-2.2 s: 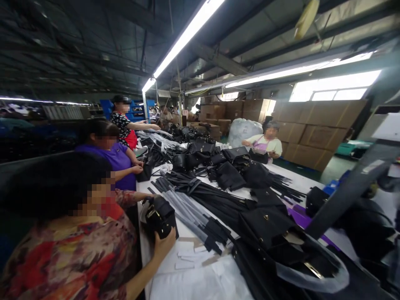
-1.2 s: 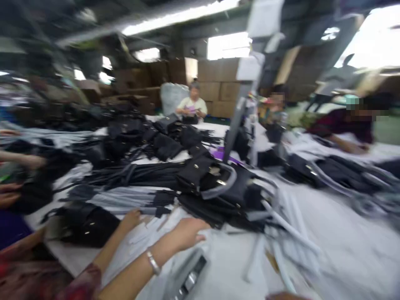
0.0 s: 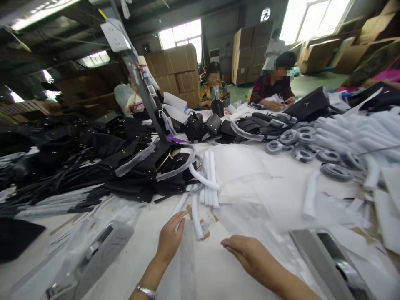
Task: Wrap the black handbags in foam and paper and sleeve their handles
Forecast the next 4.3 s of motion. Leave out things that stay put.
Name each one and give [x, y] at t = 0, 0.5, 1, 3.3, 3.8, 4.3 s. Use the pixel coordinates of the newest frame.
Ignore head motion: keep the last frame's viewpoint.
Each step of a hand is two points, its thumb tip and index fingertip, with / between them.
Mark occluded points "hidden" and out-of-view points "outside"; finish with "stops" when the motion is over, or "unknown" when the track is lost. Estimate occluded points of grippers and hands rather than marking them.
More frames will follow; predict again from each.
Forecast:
black handbag with wrapped handle: [164, 163] [164, 163] [164, 163] [177, 135] [214, 75] [209, 100]
left hand: [181, 220]/[185, 213] [192, 280]/[197, 265] [194, 247]/[196, 234] [178, 34]/[170, 39] [203, 67]/[200, 62] [187, 140]/[188, 139]
right hand: [226, 246]/[217, 247] outside [235, 270]/[226, 259] unknown

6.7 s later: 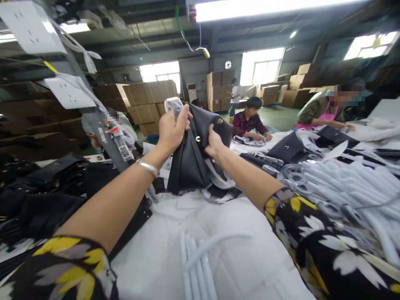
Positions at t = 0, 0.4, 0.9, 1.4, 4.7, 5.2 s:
black handbag with gold clasp flap: [250, 173] [250, 173] [251, 173] [280, 175] outside outside
black handbag with wrapped strap: [227, 180] [227, 180] [227, 180] [227, 180] [228, 180] [238, 163]
curved white foam tube: [216, 240] [216, 240] [220, 246] [219, 258] [241, 265] [241, 265]
left hand: [186, 108]/[189, 120] [191, 168]/[190, 163] [203, 262]/[206, 258] outside/[208, 284] [217, 200]/[216, 196] [240, 131]/[239, 136]
right hand: [206, 125]/[196, 128] [210, 184]/[209, 185] [246, 191]/[246, 189] [274, 116]/[271, 123] outside [354, 232]/[341, 232]

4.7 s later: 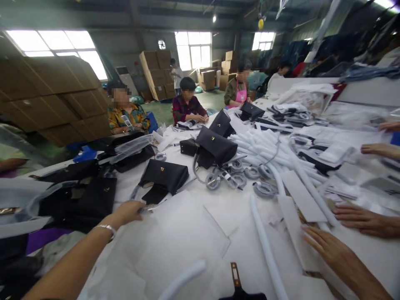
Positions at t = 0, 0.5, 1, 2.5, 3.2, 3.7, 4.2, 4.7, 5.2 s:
black handbag with gold clasp flap: [242, 292] [242, 292] [242, 292] hidden hidden outside outside hidden hidden
black handbag with wrapped strap: [162, 179] [163, 157] [215, 153] [194, 210] stops
left hand: [147, 213]/[146, 207] [150, 116]/[154, 124] [225, 123]/[223, 127] unknown
right hand: [316, 250]/[300, 236] [264, 190]/[257, 193] [232, 164]/[229, 161] unknown

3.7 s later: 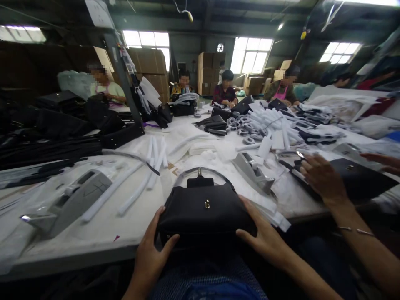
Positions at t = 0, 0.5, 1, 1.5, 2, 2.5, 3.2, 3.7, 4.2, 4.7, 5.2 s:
black handbag with gold clasp flap: [205, 210] [198, 205] [194, 208] [195, 214] [192, 211] [193, 210] [194, 210] [187, 214] [184, 214] [189, 215] [191, 210]
white wrapping paper sheet: hidden hidden hidden hidden hidden [218, 155] [224, 141] [200, 188] [193, 182] [191, 182] [192, 205]
left hand: [174, 231]/[160, 209] [185, 231]/[186, 203] [183, 231]/[196, 207] [180, 235]/[200, 221] [186, 233]/[203, 220] unknown
right hand: [237, 223]/[239, 195] [250, 217]/[238, 197] [225, 226]/[214, 199] [223, 226]/[207, 213] [198, 211]/[197, 212] [214, 155]/[213, 151] [223, 132]/[224, 132] [230, 186]/[219, 197] [189, 210]/[190, 188] [188, 197]/[193, 193] [199, 235]/[189, 212]

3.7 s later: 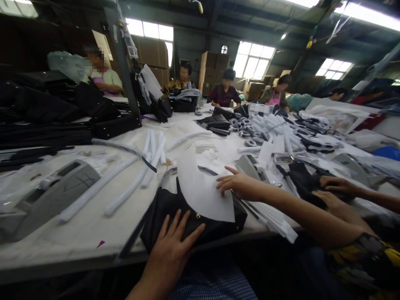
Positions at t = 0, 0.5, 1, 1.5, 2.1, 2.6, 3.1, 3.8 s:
white wrapping paper sheet: [203, 190] [194, 182] [193, 181] [193, 208] [199, 200] [204, 203] [184, 192] [193, 199]
left hand: [185, 241]/[204, 225] [184, 239]/[205, 225] [184, 240]/[205, 224] [194, 243]/[201, 226] [200, 227]/[207, 210] [195, 231]/[199, 210] [181, 208]/[189, 205] [194, 225]/[198, 207]
right hand: [236, 189]/[225, 200] [190, 214]/[190, 189] [189, 198]/[194, 194] [202, 245]/[190, 216] [204, 237]/[192, 213] [216, 259]/[208, 256] [192, 212]/[198, 203] [201, 234]/[188, 221]

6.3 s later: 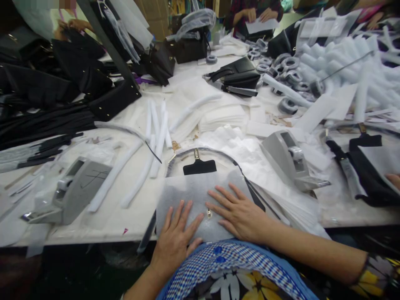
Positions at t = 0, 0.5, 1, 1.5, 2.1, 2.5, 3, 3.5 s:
black handbag with gold clasp flap: [205, 208] [205, 208] [204, 198] [203, 200] [207, 208] [208, 204] [204, 206] [204, 208]
white wrapping paper sheet: [203, 204] [201, 198] [202, 191] [203, 197] [207, 208] [208, 210] [204, 214] [200, 222]
left hand: [197, 234]/[203, 215] [178, 221]/[190, 211] [190, 193]/[190, 185] [192, 186]/[191, 179] [207, 228]/[213, 202] [208, 229]/[213, 203] [208, 229]/[211, 203] [204, 232]/[209, 221]
right hand: [221, 224]/[207, 206] [221, 218]/[213, 201] [217, 188]/[215, 180] [214, 183]/[204, 171] [213, 183]/[203, 171] [203, 166]/[201, 159] [215, 196]/[200, 195] [214, 212]/[203, 207]

